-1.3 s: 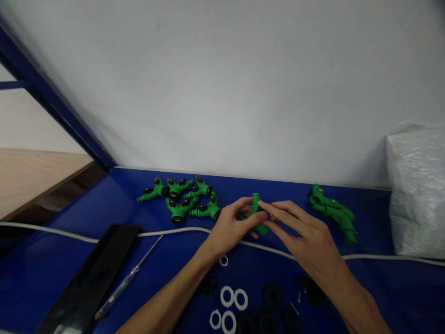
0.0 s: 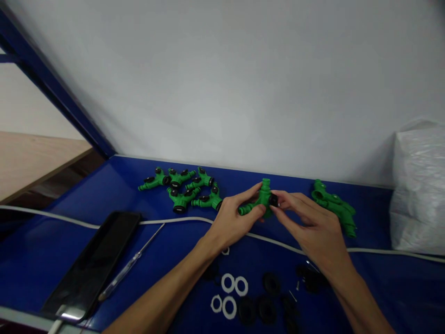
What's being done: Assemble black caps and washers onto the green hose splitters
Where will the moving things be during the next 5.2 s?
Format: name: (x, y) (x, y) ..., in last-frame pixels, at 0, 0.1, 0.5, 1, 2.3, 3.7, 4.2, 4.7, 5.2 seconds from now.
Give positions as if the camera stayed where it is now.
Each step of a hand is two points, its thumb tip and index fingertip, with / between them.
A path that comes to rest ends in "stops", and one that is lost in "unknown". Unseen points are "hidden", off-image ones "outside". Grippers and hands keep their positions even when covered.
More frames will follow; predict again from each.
green hose splitter: (260, 201) (260, 202) (260, 201) (254, 195) (254, 194) (256, 205) stops
small black valve cap: (273, 199) (274, 200) (273, 199) (276, 197) (264, 203) (263, 210) (262, 209) stops
left hand: (266, 207)/(263, 183) (265, 207)/(264, 181) (271, 210)/(269, 179) (261, 202)/(257, 179) (259, 193)/(265, 194) (263, 200)/(259, 192) (261, 200)/(259, 192) stops
right hand: (275, 207)/(268, 193) (273, 207)/(268, 193) (273, 207)/(269, 194) (272, 204)/(272, 196) (275, 209)/(260, 201) (273, 203)/(270, 200) (268, 207)/(265, 205) (268, 207)/(264, 203) (267, 208)/(262, 202)

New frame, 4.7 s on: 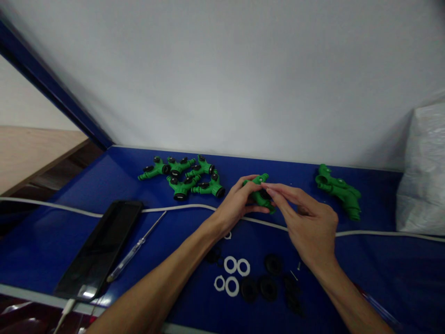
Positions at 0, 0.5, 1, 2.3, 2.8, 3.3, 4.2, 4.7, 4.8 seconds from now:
green hose splitter: (259, 191) (260, 191) (257, 186) (257, 189) (263, 200) (262, 202) stops
small black valve cap: (264, 194) (263, 192) (262, 187) (258, 196) (264, 204) (264, 207) stops
red-handled screwdriver: (363, 294) (363, 294) (363, 294) (363, 291) (385, 252) (344, 239) (306, 224) (304, 227) (302, 226)
left hand: (262, 186)/(262, 178) (259, 186)/(261, 177) (263, 190)/(260, 174) (265, 187)/(258, 176) (266, 187)/(266, 182) (271, 189)/(270, 186) stops
right hand: (270, 192)/(266, 187) (269, 193)/(263, 187) (277, 192)/(262, 186) (391, 322)/(359, 295) (382, 275)/(353, 236) (379, 267)/(319, 239) (327, 227)/(295, 217) (343, 224)/(293, 206) (354, 228)/(298, 208)

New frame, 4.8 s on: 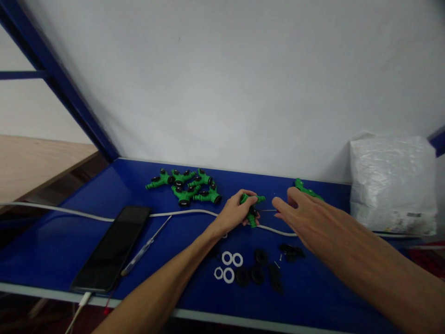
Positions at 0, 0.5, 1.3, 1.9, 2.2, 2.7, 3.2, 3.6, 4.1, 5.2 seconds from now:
green hose splitter: (250, 208) (253, 210) (249, 203) (249, 191) (247, 191) (248, 191) stops
small black valve cap: (252, 212) (256, 214) (251, 212) (249, 202) (251, 200) (252, 200) stops
red-handled screwdriver: (274, 212) (270, 205) (268, 208) (274, 200) (271, 198) (275, 195) (274, 197) (276, 200) (274, 206) (281, 208)
left hand: (258, 197)/(258, 196) (260, 198)/(259, 198) (258, 194)/(253, 196) (254, 187)/(256, 191) (254, 188)/(253, 196) (254, 189)/(251, 192) (255, 191)/(251, 193) (255, 193)/(249, 197) (257, 194)/(253, 194) (258, 197)/(253, 197)
right hand: (307, 216)/(275, 206) (300, 206)/(276, 211) (294, 220)/(266, 214) (300, 211)/(272, 206) (304, 214)/(272, 204) (311, 210)/(277, 203) (302, 214)/(274, 201) (303, 209)/(276, 204) (303, 221)/(274, 209) (288, 213)/(279, 214)

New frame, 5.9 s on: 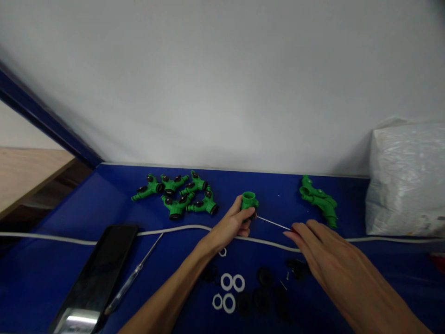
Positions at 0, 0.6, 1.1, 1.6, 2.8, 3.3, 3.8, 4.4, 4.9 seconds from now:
small black valve cap: (253, 215) (253, 215) (252, 215) hidden hidden (243, 214) (242, 212) (236, 213) (239, 210)
red-handled screwdriver: (291, 230) (289, 230) (285, 231) (269, 228) (330, 288) (321, 287) stops
small black valve cap: hidden hidden hidden hidden hidden (307, 268) (316, 245) (268, 196) (270, 199)
left hand: (258, 209)/(252, 205) (259, 210)/(253, 205) (251, 196)/(255, 206) unknown
right hand: (315, 244)/(288, 232) (311, 243)/(287, 233) (317, 256)/(283, 230) (311, 256)/(268, 231) (339, 299)/(332, 286) (323, 287)/(311, 264) (314, 257)/(313, 241) (273, 198)/(271, 195) (272, 200)/(278, 203)

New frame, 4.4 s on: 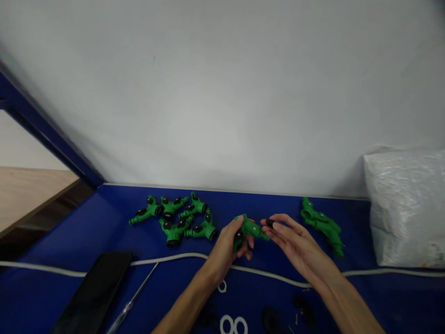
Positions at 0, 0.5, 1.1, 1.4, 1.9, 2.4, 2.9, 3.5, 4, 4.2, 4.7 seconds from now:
small black valve cap: (270, 223) (271, 226) (270, 225) (270, 225) (258, 234) (259, 236) (260, 238) (258, 234) (248, 234) (254, 230) (256, 231)
left hand: (245, 215)/(257, 226) (244, 213)/(257, 226) (248, 216)/(261, 232) (248, 217)/(260, 232) (247, 217)/(256, 238) (261, 237)/(259, 231) (260, 237)/(261, 229) (259, 239)/(256, 225) (264, 237)/(258, 232) (265, 236)/(259, 230) (264, 237)/(262, 229)
right hand: (274, 225)/(273, 221) (274, 227)/(280, 230) (273, 226)/(266, 216) (272, 226)/(270, 221) (260, 239)/(258, 234) (264, 238)/(258, 238) (265, 237)/(260, 237) (261, 238)/(260, 231) (265, 238)/(252, 228) (275, 239)/(261, 229) (329, 317)/(314, 302)

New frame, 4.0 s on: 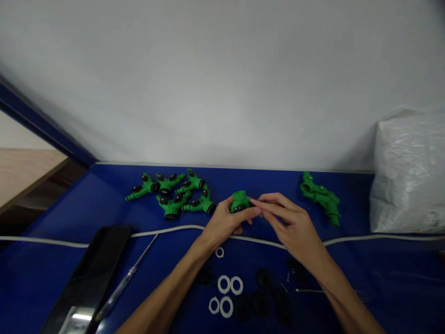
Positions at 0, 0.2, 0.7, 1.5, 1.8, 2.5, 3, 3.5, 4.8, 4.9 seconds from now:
green hose splitter: (240, 201) (240, 201) (246, 203) (248, 204) stops
red-handled screwdriver: (321, 291) (321, 291) (321, 291) (321, 291) (321, 291) (321, 291) (321, 291) (321, 291) (353, 268) (340, 257)
small black valve cap: (243, 207) (250, 203) (252, 204) (253, 206) (253, 206) (259, 212) stops
right hand: (261, 209)/(248, 201) (270, 210)/(257, 201) (316, 274)/(304, 263) (309, 260)/(300, 260) (313, 261)/(309, 260) (265, 218)/(265, 216) (264, 216)/(263, 217) (260, 217)/(262, 212) (363, 289)/(354, 268) (339, 272)/(333, 254)

